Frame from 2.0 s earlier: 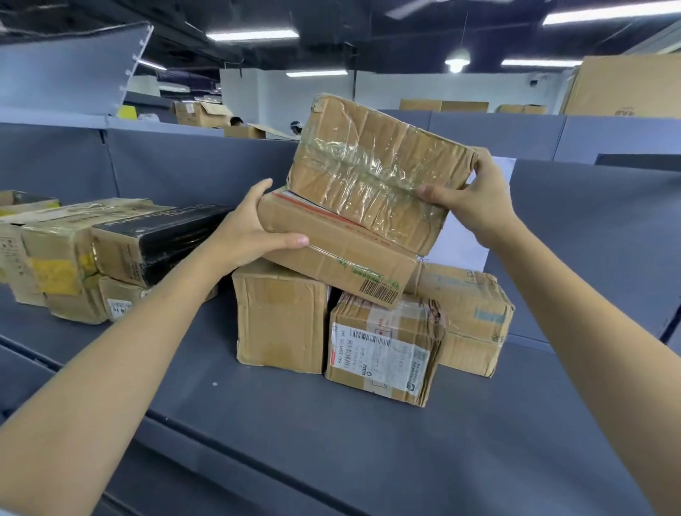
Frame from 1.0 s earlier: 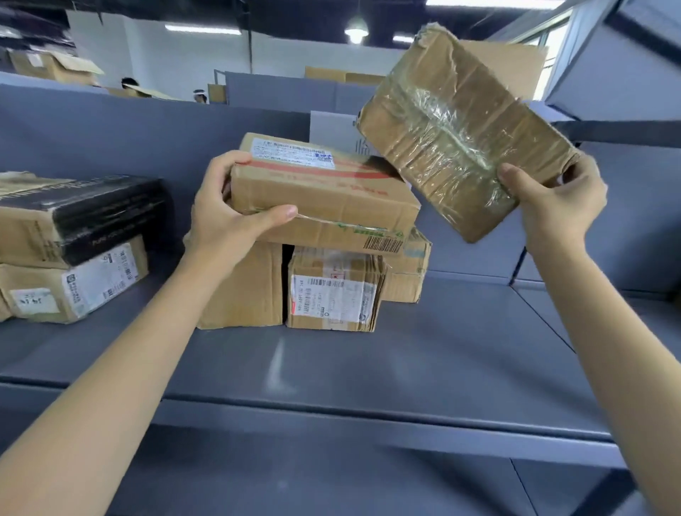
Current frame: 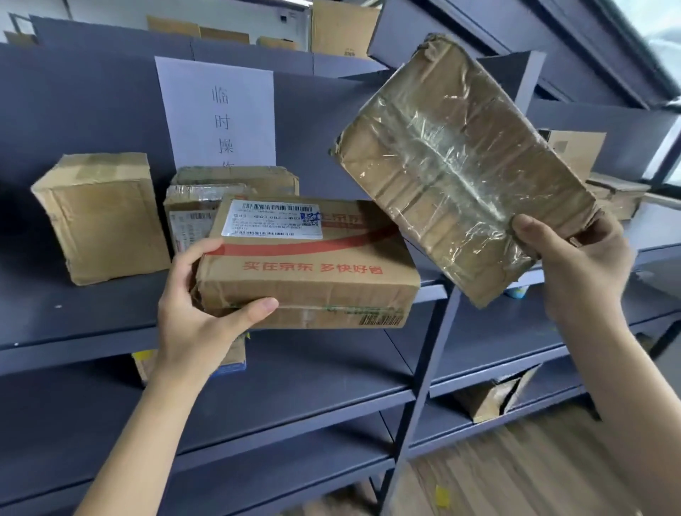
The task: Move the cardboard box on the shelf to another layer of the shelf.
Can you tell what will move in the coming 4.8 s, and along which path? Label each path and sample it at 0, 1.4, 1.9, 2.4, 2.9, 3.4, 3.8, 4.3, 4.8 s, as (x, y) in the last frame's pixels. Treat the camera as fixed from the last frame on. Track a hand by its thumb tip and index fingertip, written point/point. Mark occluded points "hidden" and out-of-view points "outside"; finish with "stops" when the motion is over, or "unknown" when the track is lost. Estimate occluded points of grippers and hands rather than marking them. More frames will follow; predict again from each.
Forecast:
worn box wrapped in clear tape: (463, 170) outside outside outside outside outside outside outside outside
flat box with red stripe and lettering: (306, 263) outside outside outside outside outside outside outside outside
left hand: (275, 306)/(228, 239) (643, 314)/(619, 259) (628, 227)/(622, 225) (659, 233)/(645, 222) (664, 226)/(642, 215) (670, 222)/(643, 212) outside/(671, 208) outside outside
right hand: (516, 216)/(544, 205) outside outside outside outside outside outside outside outside

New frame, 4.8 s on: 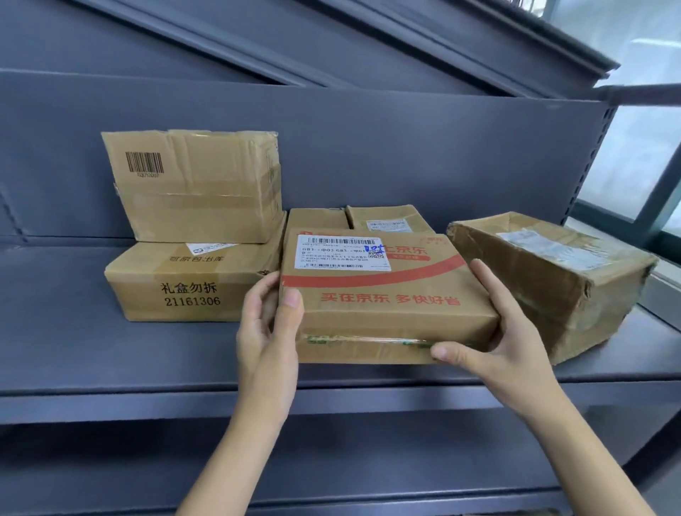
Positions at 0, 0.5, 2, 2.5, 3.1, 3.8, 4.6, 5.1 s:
worn box wrapped in clear tape: (553, 282) (553, 282) (528, 287) (569, 346) (390, 325) (388, 320) (363, 267) (372, 337)
flat box with red stripe and lettering: (385, 296) (356, 208) (340, 199) stops
left hand: (308, 284)/(287, 269) (332, 222)/(319, 181) (393, 253)/(405, 233) (491, 315)/(478, 240) (349, 327)/(351, 284) (311, 295)/(318, 287) (288, 292)/(284, 248) (306, 362)/(278, 280)
right hand: (433, 364)/(461, 260) (380, 218)/(407, 181) (547, 278)/(545, 279) (609, 352)/(576, 298) (422, 348)/(401, 291) (486, 321)/(515, 246) (477, 303)/(456, 257) (436, 372)/(446, 299)

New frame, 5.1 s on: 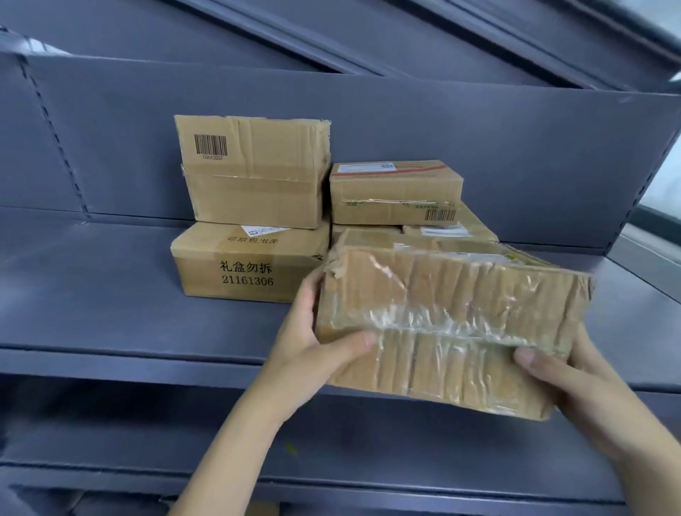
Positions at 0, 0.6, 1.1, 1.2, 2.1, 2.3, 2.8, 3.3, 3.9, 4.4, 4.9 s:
worn box wrapped in clear tape: (452, 322) (418, 317) (420, 319) (418, 317) (367, 301) (288, 297) (187, 276) (180, 274) (238, 237) (248, 230) (238, 225)
left hand: (378, 343)/(347, 263) (362, 354)/(354, 323) (382, 357)/(363, 317) (384, 358)/(362, 311) (256, 427)/(233, 349) (4, 449)/outside outside outside (103, 236)/(91, 192) (115, 226)/(86, 170) outside
right hand: (506, 365)/(514, 294) (478, 388)/(490, 344) (495, 385)/(502, 360) (498, 383)/(506, 365) (425, 424)/(433, 407) (239, 475)/(268, 376) (25, 338)/(53, 298) (52, 298)/(11, 228) (145, 223)/(154, 202) (160, 217)/(168, 192) (63, 277)/(60, 228)

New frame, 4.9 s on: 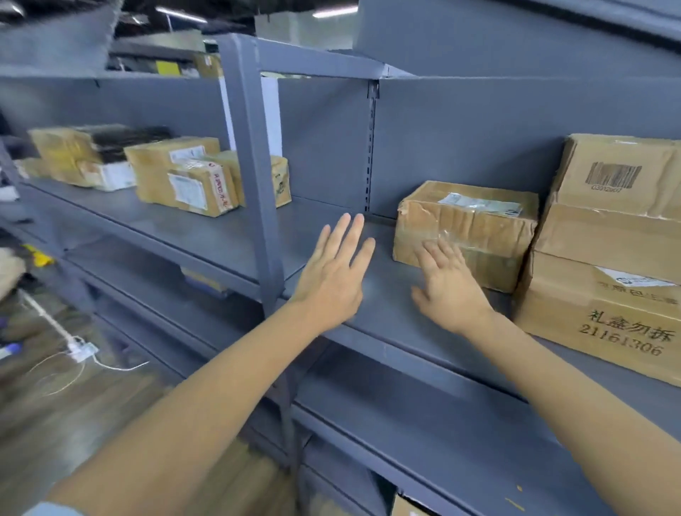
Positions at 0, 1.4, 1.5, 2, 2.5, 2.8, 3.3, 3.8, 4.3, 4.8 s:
plain brown box with white shipping label: (168, 166) (168, 166) (168, 166) (168, 166) (168, 166) (164, 169) (161, 166) (140, 141) (139, 111) (127, 103)
long box with green patterned tape: (277, 180) (277, 180) (277, 180) (277, 180) (277, 180) (277, 186) (280, 190) (273, 189) (281, 173) (238, 143)
left hand: (345, 288)/(358, 243) (15, 264)/outside (26, 255)/(10, 209) (101, 176)/(103, 159) (147, 146)/(136, 130) (172, 149)/(148, 131) (151, 147)/(143, 142) (105, 124)/(111, 136) (94, 102)/(110, 110) (75, 103)/(106, 109)
right hand: (416, 285)/(417, 240) (157, 244)/(161, 207) (161, 229)/(165, 193) (211, 165)/(222, 146) (241, 163)/(253, 142) (247, 177)/(261, 163) (243, 183)/(266, 162) (242, 178)/(256, 174) (251, 173)/(261, 182) (197, 163)/(198, 171)

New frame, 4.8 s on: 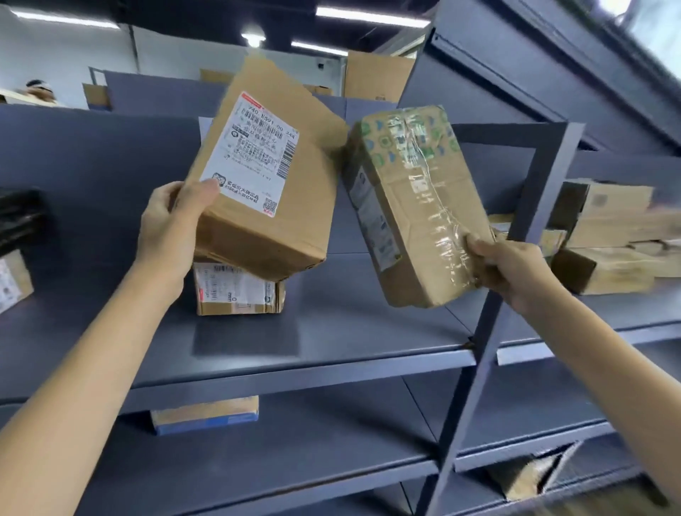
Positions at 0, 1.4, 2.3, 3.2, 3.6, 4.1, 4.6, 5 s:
plain brown box with white shipping label: (268, 170) outside outside outside outside outside (675, 226) (595, 196)
long box with green patterned tape: (418, 207) outside outside outside outside stops
left hand: (213, 178)/(206, 181) outside/(643, 401) outside outside outside outside/(665, 226) outside/(614, 190) (540, 201)/(527, 165)
right hand: (460, 237)/(466, 246) outside outside outside outside outside (644, 226)/(650, 204) (595, 207)/(623, 164)

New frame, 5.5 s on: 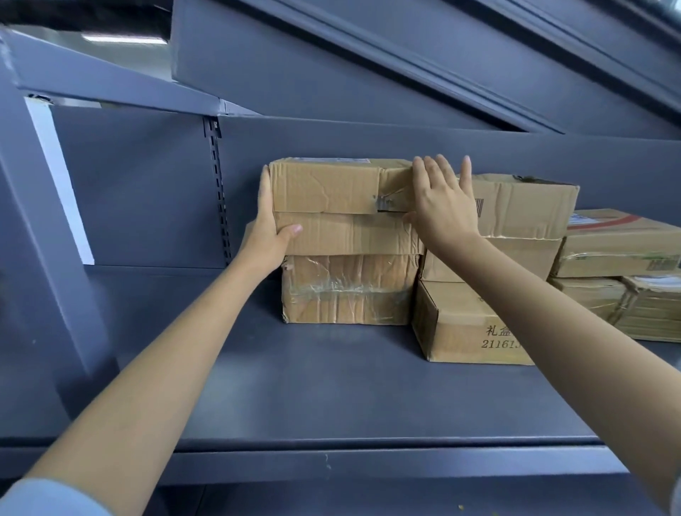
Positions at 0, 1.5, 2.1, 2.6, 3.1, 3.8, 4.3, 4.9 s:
plain brown box with white shipping label: (346, 207) (327, 201) stops
left hand: (299, 222)/(265, 165) (493, 267)/(513, 212) outside outside outside outside outside outside/(662, 302)
right hand: (413, 204)/(421, 154) (644, 303)/(677, 260) outside outside outside outside outside outside

